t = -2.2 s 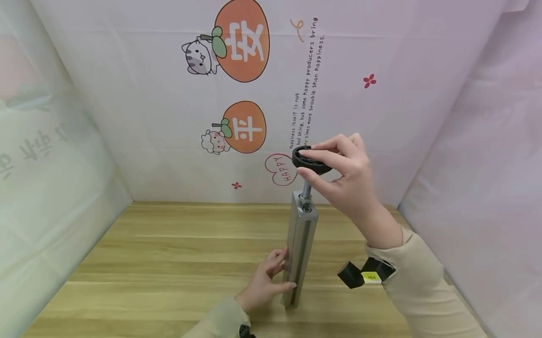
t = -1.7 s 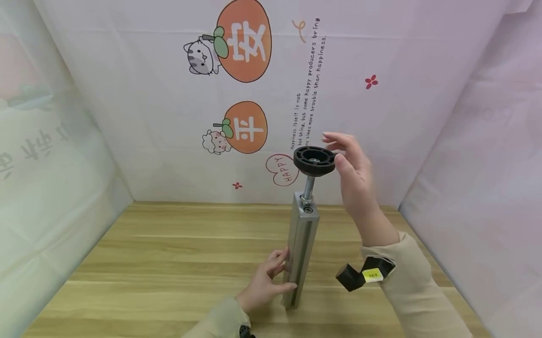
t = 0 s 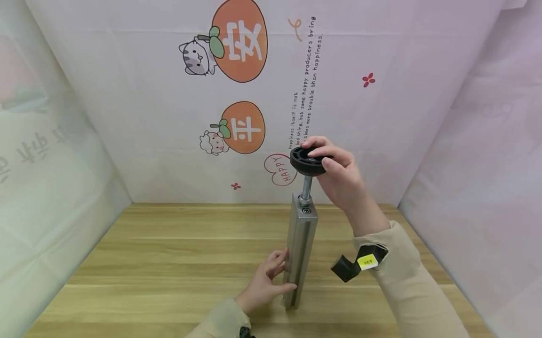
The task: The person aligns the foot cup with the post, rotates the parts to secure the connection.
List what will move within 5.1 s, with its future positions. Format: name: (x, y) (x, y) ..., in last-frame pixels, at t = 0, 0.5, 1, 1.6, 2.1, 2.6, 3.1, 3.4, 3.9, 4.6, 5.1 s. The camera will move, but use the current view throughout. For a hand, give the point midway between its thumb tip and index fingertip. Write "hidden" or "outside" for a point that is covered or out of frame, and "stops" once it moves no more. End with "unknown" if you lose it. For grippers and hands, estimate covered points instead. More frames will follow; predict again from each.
right hand: (321, 157) (315, 160) (311, 161) (328, 150) (327, 143) (323, 150) (319, 159) (317, 163) (310, 163) (304, 160) (324, 146)

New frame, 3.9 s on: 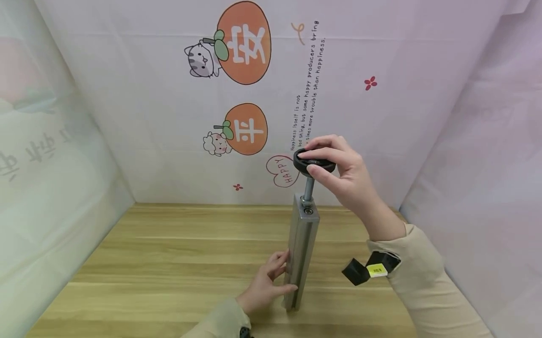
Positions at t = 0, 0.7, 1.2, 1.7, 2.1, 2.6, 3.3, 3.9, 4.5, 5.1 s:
right hand: (312, 164) (306, 161) (325, 147) (327, 148) (327, 156) (323, 155) (313, 163) (324, 148) (324, 150) (323, 156)

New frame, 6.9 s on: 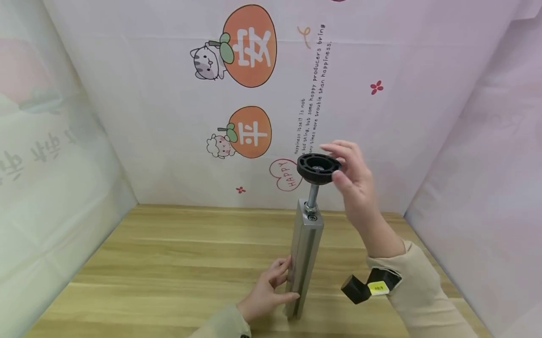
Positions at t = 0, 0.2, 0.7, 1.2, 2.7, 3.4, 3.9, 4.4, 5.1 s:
right hand: (327, 160) (332, 155) (328, 149) (327, 153) (324, 160) (316, 166) (317, 166) (318, 160) (332, 155)

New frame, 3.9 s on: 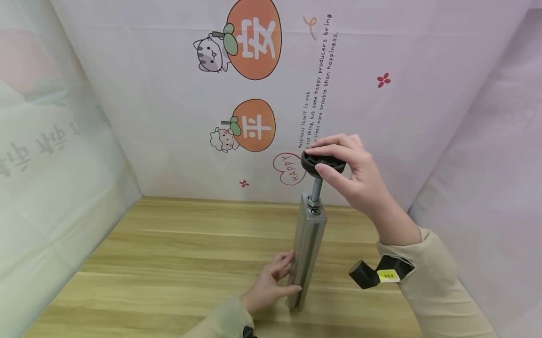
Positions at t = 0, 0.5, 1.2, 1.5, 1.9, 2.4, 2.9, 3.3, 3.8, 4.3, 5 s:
right hand: (320, 160) (320, 155) (335, 149) (340, 148) (337, 158) (320, 167) (344, 148) (338, 147) (340, 152) (338, 157) (323, 164)

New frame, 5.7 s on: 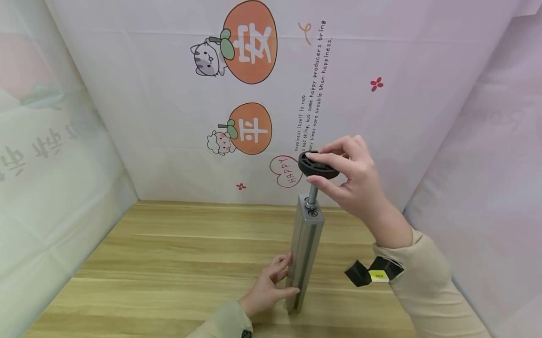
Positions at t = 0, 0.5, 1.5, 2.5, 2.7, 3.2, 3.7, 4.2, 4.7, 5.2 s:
right hand: (314, 168) (312, 166) (331, 152) (322, 162) (316, 167) (320, 167) (318, 158) (334, 154) stops

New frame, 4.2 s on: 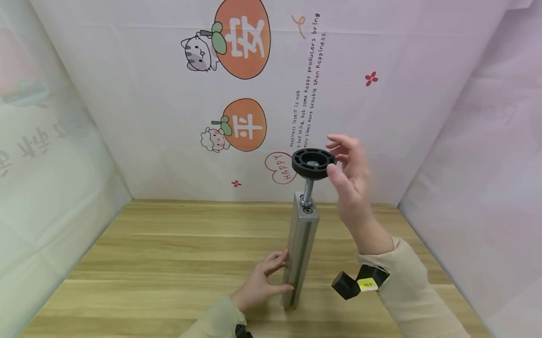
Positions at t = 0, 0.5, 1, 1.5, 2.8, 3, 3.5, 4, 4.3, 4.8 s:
right hand: (329, 151) (326, 148) (327, 149) (325, 153) (327, 148) (325, 150) (325, 154) (324, 155) (321, 156) (315, 158)

